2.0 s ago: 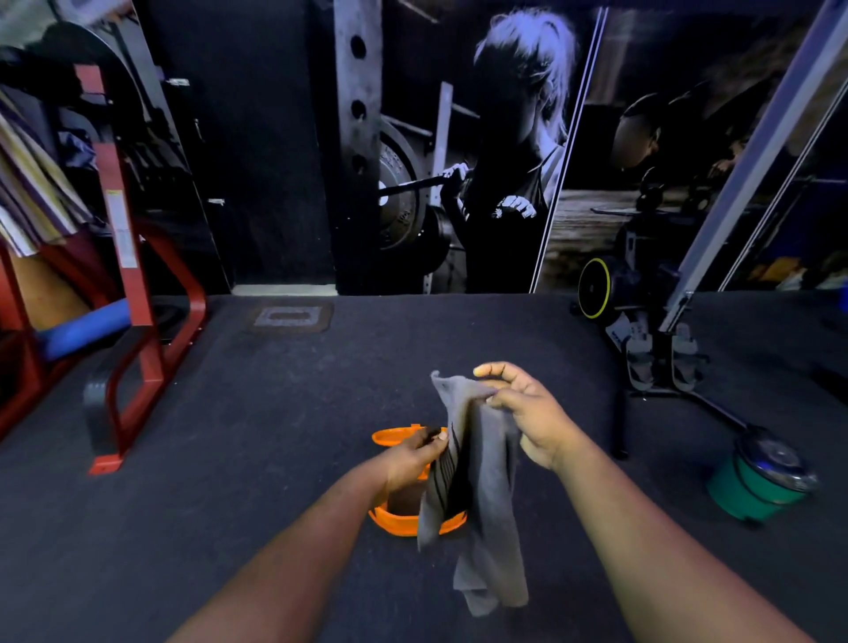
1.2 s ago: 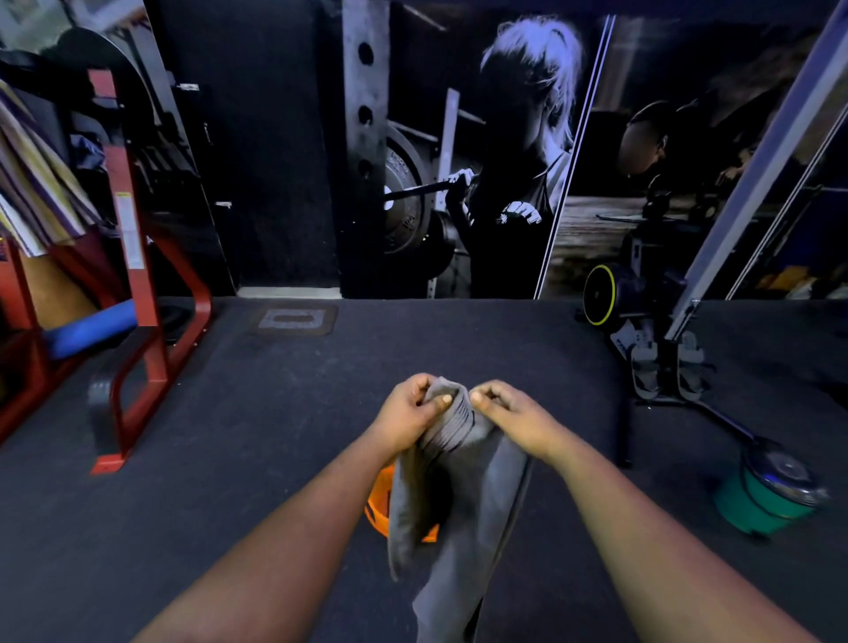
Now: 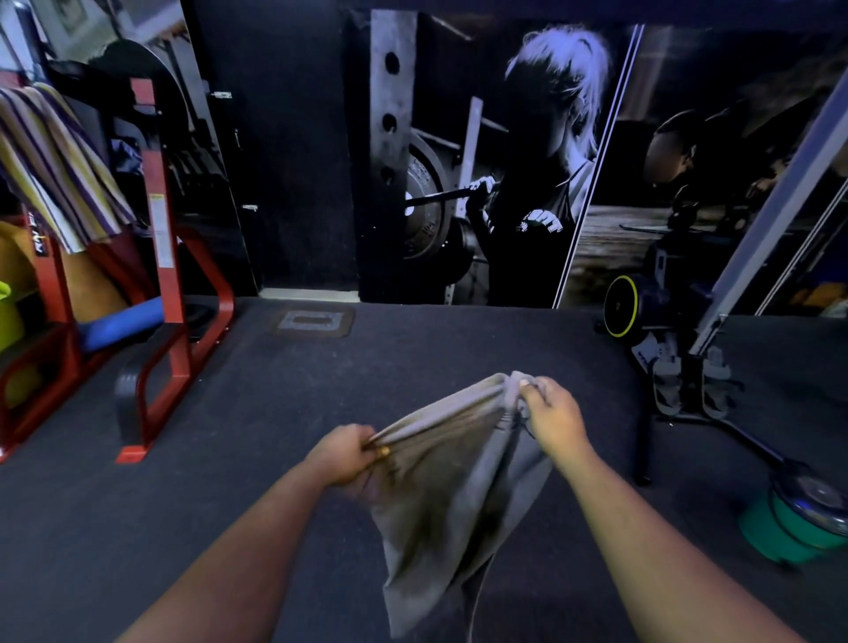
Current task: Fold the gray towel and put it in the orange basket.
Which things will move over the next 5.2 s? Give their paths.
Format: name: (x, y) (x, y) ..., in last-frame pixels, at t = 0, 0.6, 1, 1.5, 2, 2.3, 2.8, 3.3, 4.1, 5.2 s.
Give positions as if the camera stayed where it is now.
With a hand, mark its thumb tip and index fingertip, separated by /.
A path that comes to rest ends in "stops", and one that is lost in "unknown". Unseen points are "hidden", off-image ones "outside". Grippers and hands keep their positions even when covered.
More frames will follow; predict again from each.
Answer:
gray towel: (450, 491) (444, 522) (443, 523) (439, 519) (423, 521) (423, 521) (427, 492) (437, 477) (453, 453) (468, 480)
left hand: (383, 452)/(368, 456) (410, 413)/(403, 418) (383, 411)/(387, 421) (413, 426)/(418, 431) (432, 423)/(437, 424) (446, 438)/(441, 419) (416, 393)/(423, 388) (384, 382)/(386, 386) (448, 370)/(455, 358) (409, 442)/(421, 444)
right hand: (525, 383)/(524, 403) (470, 427)/(476, 426) (483, 426)/(492, 432) (465, 425)/(476, 436) (447, 420)/(441, 419) (444, 418)/(437, 416) (469, 441)/(475, 431) (505, 396)/(509, 396) (471, 419)/(478, 393) (505, 372)/(498, 384)

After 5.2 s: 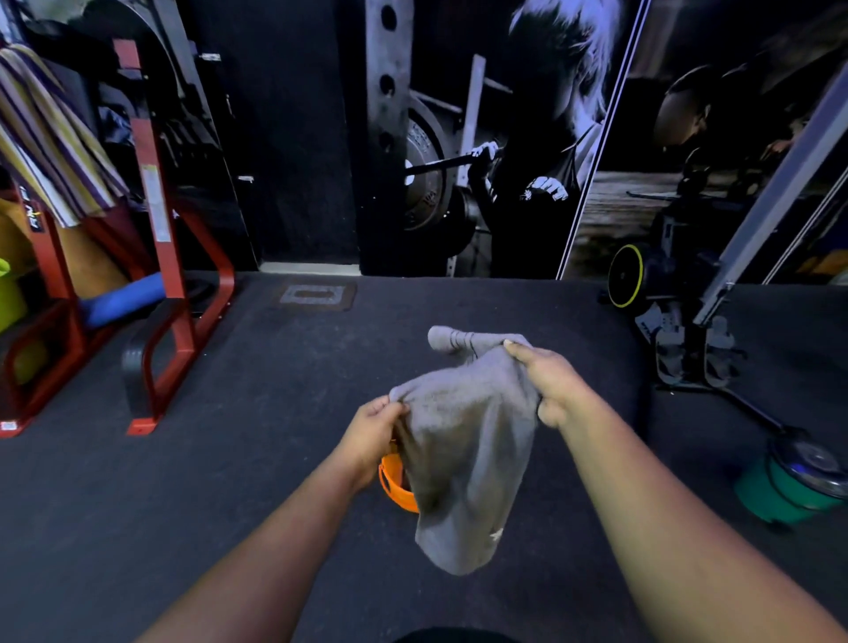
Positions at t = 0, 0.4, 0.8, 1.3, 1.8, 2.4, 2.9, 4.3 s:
gray towel: (468, 444) (431, 467) (437, 457) (448, 435) (441, 440) (444, 425) (438, 411) (409, 417)
left hand: (409, 409)/(421, 410) (418, 383)/(420, 381) (406, 366)/(412, 368) (397, 362)/(398, 366) (394, 359)/(388, 357) (387, 366)/(385, 357) (388, 298)/(392, 306) (366, 389)/(348, 358)
right hand: (506, 338)/(499, 351) (501, 391)/(487, 389) (480, 409)/(479, 400) (500, 372)/(514, 348) (508, 383)/(507, 351) (506, 364)/(513, 364) (490, 398)/(491, 383) (463, 394)/(485, 360)

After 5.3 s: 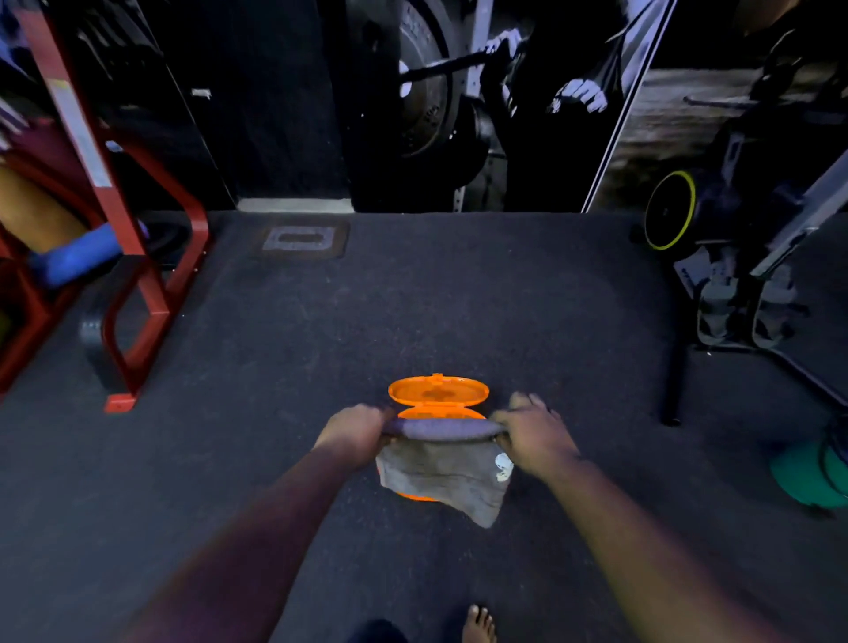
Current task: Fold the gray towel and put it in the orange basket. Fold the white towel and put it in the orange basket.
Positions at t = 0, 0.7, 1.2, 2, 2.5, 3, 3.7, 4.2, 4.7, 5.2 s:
gray towel: (447, 464) (441, 403) (440, 464) (432, 448) (432, 448) (432, 448) hidden hidden hidden hidden
right hand: (498, 435)/(493, 424) (475, 409)/(465, 405) (459, 475)/(460, 474) (446, 472)/(457, 453) (438, 448)/(446, 423) (340, 598)/(318, 540) unknown

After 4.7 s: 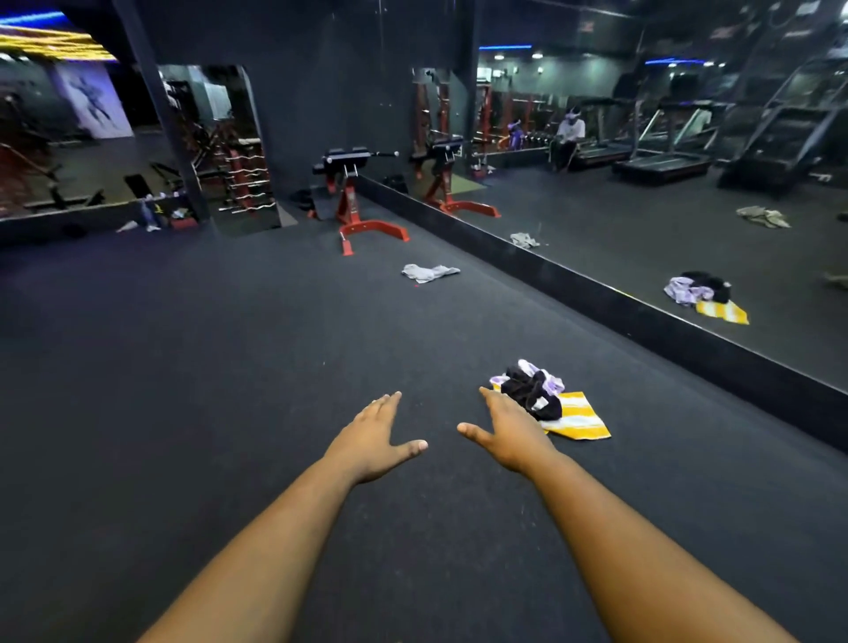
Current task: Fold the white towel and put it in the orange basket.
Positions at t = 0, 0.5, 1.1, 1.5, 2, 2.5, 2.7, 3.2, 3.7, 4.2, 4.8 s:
white towel: (427, 273) (427, 273) (427, 273) (427, 273) (427, 273) (427, 273) (427, 273) (427, 273) (427, 273) (427, 272) (427, 241)
left hand: (426, 441)/(396, 388) (413, 308)/(394, 282) (423, 242)/(407, 228) (405, 219)/(393, 208) (405, 199)/(396, 191) (409, 189)/(400, 184) (407, 189)/(399, 185) (410, 191)/(404, 191) (419, 229)/(412, 232) (415, 271)/(411, 273) (417, 241)/(414, 244)
right hand: (459, 424)/(484, 386) (436, 303)/(457, 286) (441, 242)/(453, 233) (422, 220)/(434, 214) (419, 202)/(430, 198) (421, 189)/(430, 186) (419, 188)/(427, 187) (421, 192)/(429, 194) (428, 232)/(435, 236) (430, 275)/(435, 279) (429, 244)/(430, 247)

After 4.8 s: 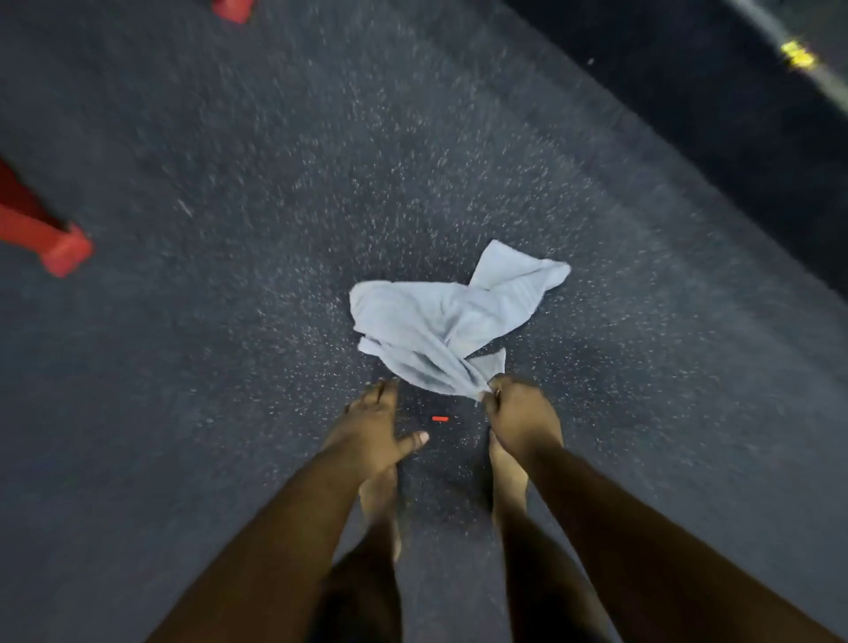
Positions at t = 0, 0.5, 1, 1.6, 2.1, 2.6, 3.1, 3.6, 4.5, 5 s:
white towel: (450, 322) (518, 433) outside hidden hidden hidden outside outside outside outside
left hand: (427, 432)/(391, 372) (391, 566)/(397, 398) outside unknown
right hand: (487, 393)/(492, 395) (587, 616)/(581, 630) unknown

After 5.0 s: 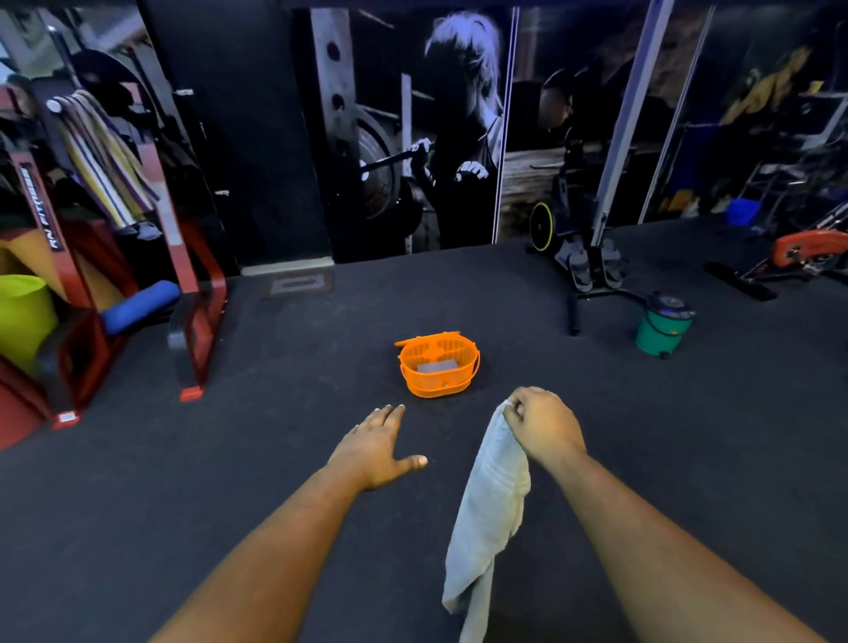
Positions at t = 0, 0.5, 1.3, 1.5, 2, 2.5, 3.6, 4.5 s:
white towel: (488, 517) (487, 369) (487, 287) (492, 277) (473, 270) (466, 262) (469, 273) (463, 265)
left hand: (425, 453)/(399, 397) (449, 341)/(422, 309) (472, 263)/(470, 250) (476, 250)/(473, 250) (429, 252)/(430, 251) (415, 245)/(414, 246) (436, 240)/(437, 243) (449, 233)/(448, 240)
right hand: (510, 405)/(513, 416) (497, 300)/(498, 306) (478, 244)/(472, 246) (484, 234)/(483, 237) (493, 225)/(506, 227) (496, 210)/(507, 217) (475, 231)/(480, 234) (456, 229)/(459, 233)

